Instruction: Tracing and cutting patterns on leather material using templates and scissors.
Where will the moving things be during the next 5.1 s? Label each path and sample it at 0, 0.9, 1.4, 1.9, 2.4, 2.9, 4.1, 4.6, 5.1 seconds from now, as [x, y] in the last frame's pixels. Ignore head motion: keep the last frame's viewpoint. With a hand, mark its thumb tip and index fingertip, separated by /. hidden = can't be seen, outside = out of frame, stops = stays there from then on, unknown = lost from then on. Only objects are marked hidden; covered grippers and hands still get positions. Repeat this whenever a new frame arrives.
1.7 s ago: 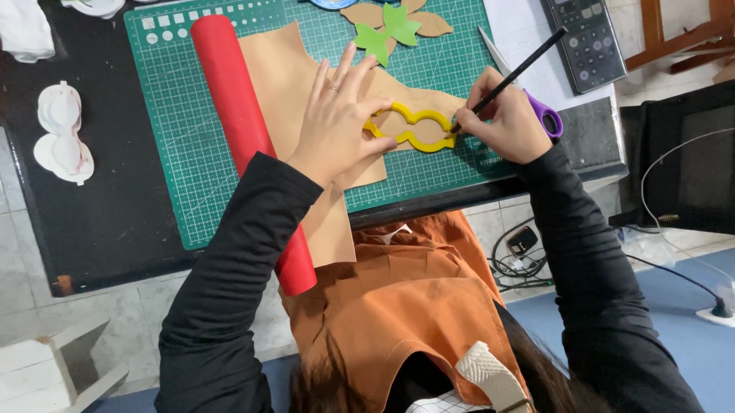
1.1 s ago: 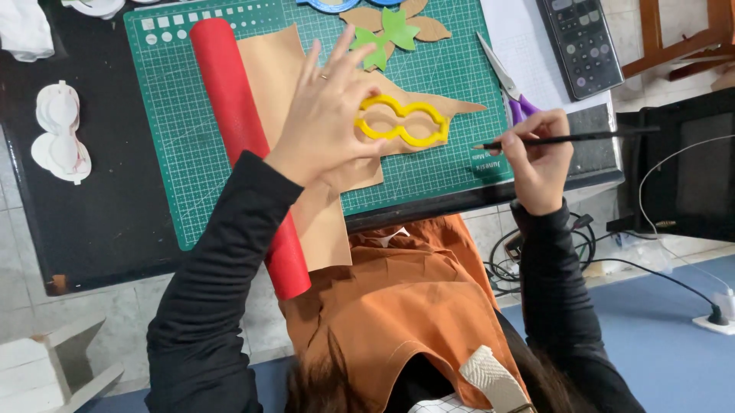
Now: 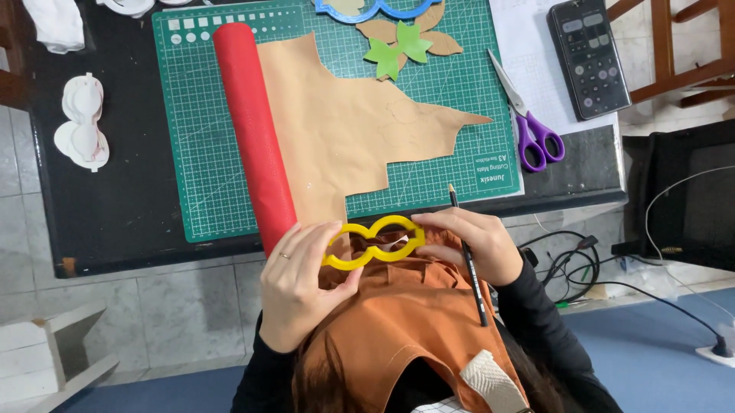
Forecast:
yellow plastic bow template: [371, 242] hidden hidden [136, 26] stops
black pencil: [467, 255] [492, 241] [507, 201] [471, 146] [490, 141] [493, 139] [431, 48] [523, 27] [527, 27]
red and tan leather roll: [322, 135] [322, 135] [322, 135] [309, 149] [320, 153] [307, 154] [312, 163] [295, 154] [295, 154]
green leaf-shaped cutout: [399, 49] [399, 49] [399, 49] [399, 49] [399, 49] [399, 49] [401, 54] [475, 24] [483, 35]
blue plastic bow template: [377, 6] [377, 6] [377, 6] [377, 6] [377, 6] hidden hidden [374, 21] [391, 13]
left hand: [354, 261]/[335, 223] [127, 26]/outside [194, 45]/[115, 4] [275, 158]/[215, 118] [266, 166]/[218, 129] [232, 175]/[242, 146] [326, 154]/[324, 128] [384, 69]/[376, 45] [406, 54]/[381, 39]
right hand: [421, 256]/[418, 216] [454, 217]/[449, 195] [486, 166]/[475, 147] [442, 134]/[453, 111] [470, 130]/[476, 123] [473, 129]/[481, 121] [406, 64]/[425, 31] [504, 17]/[512, 13] [519, 8]/outside

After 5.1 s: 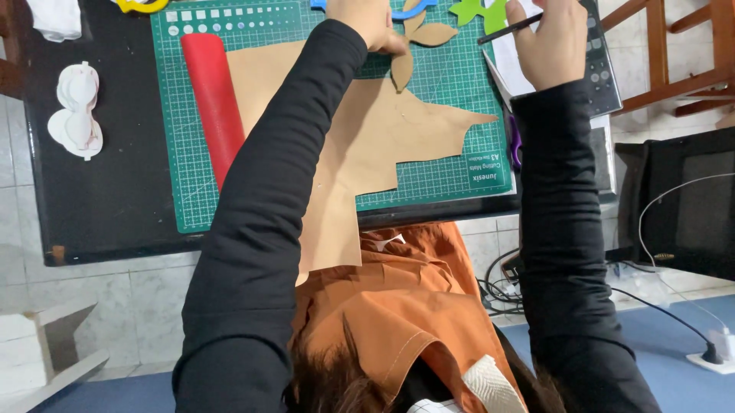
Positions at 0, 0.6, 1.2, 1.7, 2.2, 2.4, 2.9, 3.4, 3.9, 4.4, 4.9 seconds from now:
black pencil: [523, 24] [477, 130] [430, 181] [424, 190] [423, 196] [423, 197] [437, 143] [426, 134] [432, 182] [428, 184] [426, 189]
brown cardboard four-petal template: [407, 38] [353, 122] [352, 134] stops
blue plastic bow template: [390, 6] [368, 1] stops
left hand: [404, 48]/[380, 33] [351, 139]/[347, 154] [361, 175]/[334, 147] [347, 172]/[341, 141] [346, 168]/[342, 140] [345, 169]/[339, 142] [351, 170]/[335, 144] [353, 169]/[335, 145] [344, 163]/[335, 147] [342, 161]/[333, 149] [341, 159]/[332, 153]
right hand: [514, 5]/outside [442, 114]/[442, 103] [385, 182]/[393, 161] [382, 190]/[386, 173] [384, 192]/[385, 176] [385, 192]/[386, 174] [399, 136]/[398, 121] [400, 122]/[388, 113] [402, 169]/[390, 163] [387, 180]/[388, 171] [387, 183]/[388, 179]

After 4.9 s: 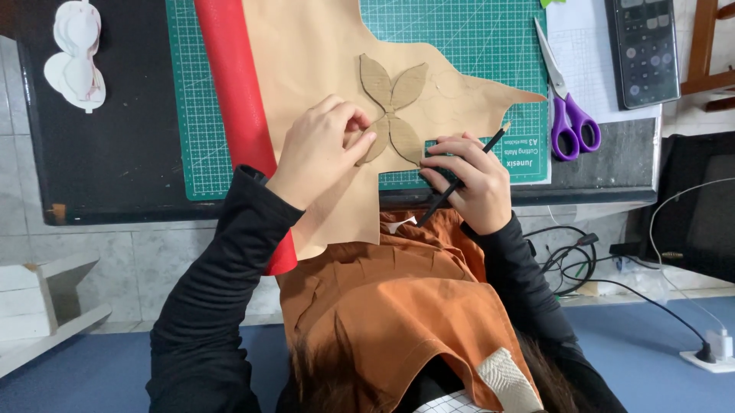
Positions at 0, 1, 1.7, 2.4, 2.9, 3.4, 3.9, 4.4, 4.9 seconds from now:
black pencil: [463, 176] [472, 180] [533, 109] [453, 79] [452, 80] [394, 68] [413, 75] [428, 25] [419, 38]
red and tan leather roll: [319, 115] [319, 115] [300, 130] [304, 139] [310, 150] [326, 135] stops
brown cardboard four-petal template: [389, 112] [395, 118] [396, 117] [401, 113] [392, 104] [338, 52] [336, 49] [337, 43] [341, 42]
left hand: [371, 136]/[362, 130] [358, 154]/[344, 116] [201, 174]/[159, 129] [230, 167]/[194, 128] [249, 171]/[241, 122] [315, 119]/[290, 74] [313, 90]/[295, 66] [308, 78]/[293, 59] [317, 83]/[296, 59]
right hand: [420, 167]/[423, 162] [433, 169]/[435, 161] [488, 116]/[506, 83] [419, 107]/[417, 72] [412, 111]/[429, 77] [349, 83]/[380, 61] [370, 80]/[386, 65] [394, 29]/[389, 2] [385, 41]/[377, 12]

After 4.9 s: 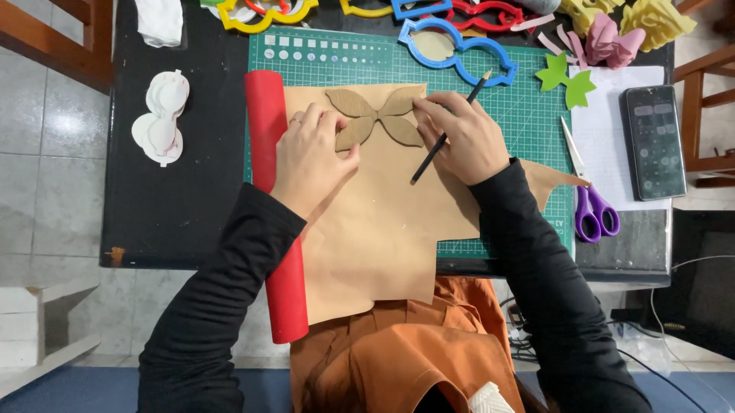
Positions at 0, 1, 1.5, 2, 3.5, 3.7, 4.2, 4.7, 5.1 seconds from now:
black pencil: [451, 126] [445, 131] [446, 133] [458, 117] [454, 54] [452, 55] [427, 58] [394, 67] [371, 81]
brown cardboard four-petal template: [378, 116] [380, 117] [378, 117] [371, 113] [363, 115] stops
left hand: [356, 151]/[340, 130] [367, 145]/[382, 121] [387, 154]/[377, 110] [423, 143]/[394, 100] [415, 135]/[389, 98] [414, 135]/[388, 98] [411, 132]/[382, 94] [405, 138]/[381, 98] [407, 133]/[364, 99]
right hand: [421, 125]/[417, 102] [409, 133]/[409, 107] [411, 136]/[411, 108] [428, 108]/[430, 96] [417, 68]/[429, 62] [414, 68]/[427, 61] [395, 71]/[407, 64] [373, 80]/[378, 73] [352, 101]/[357, 91]

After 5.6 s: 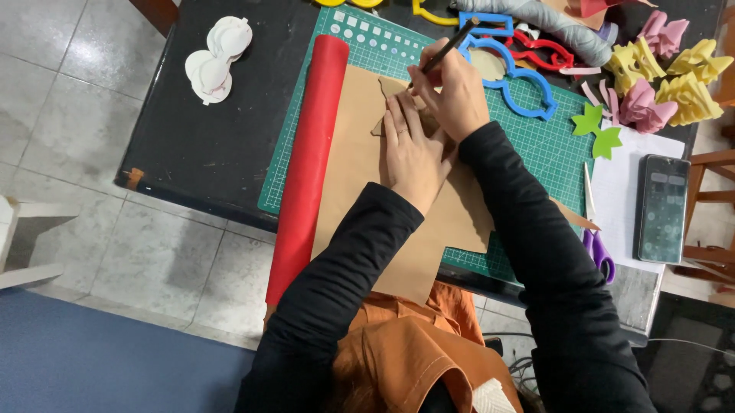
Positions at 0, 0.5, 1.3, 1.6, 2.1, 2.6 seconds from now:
black pencil: [443, 53] [420, 40] [418, 46] [417, 45] [416, 52] [416, 55]
right hand: [412, 72]/[423, 64] [388, 60]/[400, 50] [383, 64]/[396, 54] [383, 66]/[397, 56] [384, 77]/[396, 65] [383, 82]/[395, 69]

